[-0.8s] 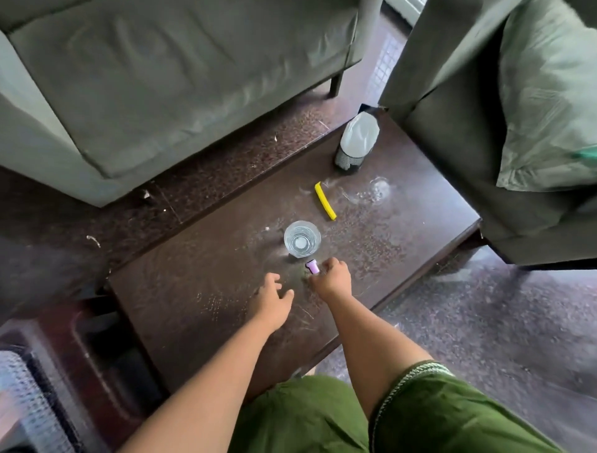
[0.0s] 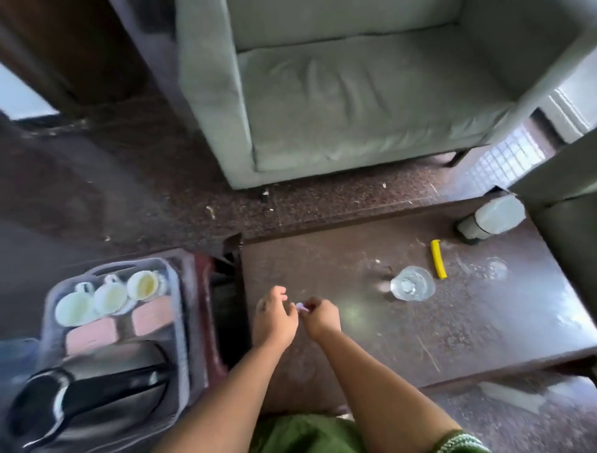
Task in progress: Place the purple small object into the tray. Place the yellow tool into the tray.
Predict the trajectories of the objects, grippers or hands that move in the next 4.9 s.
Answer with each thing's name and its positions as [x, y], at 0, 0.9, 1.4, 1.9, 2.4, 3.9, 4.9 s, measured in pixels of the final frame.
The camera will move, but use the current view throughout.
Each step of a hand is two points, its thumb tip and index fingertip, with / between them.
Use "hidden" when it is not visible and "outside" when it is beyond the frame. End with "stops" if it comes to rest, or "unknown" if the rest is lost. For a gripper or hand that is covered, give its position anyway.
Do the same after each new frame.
small purple object: [301, 307] [118, 323] [107, 324] hidden hidden hidden hidden
yellow curved tool: [437, 259] [437, 259] [437, 259] [437, 259] [437, 259] [245, 285] [137, 340]
left hand: [293, 303]/[284, 291] [63, 319]/[72, 311] [63, 316]/[68, 308] [222, 239]/[218, 223] [457, 253]/[446, 235] [228, 289]/[223, 286] [91, 330]/[105, 322]
right hand: [301, 308]/[300, 313] [120, 320]/[128, 315] [105, 308]/[118, 312] [269, 231]/[275, 244] [484, 286]/[481, 286] [261, 290]/[261, 285] [172, 329]/[165, 325]

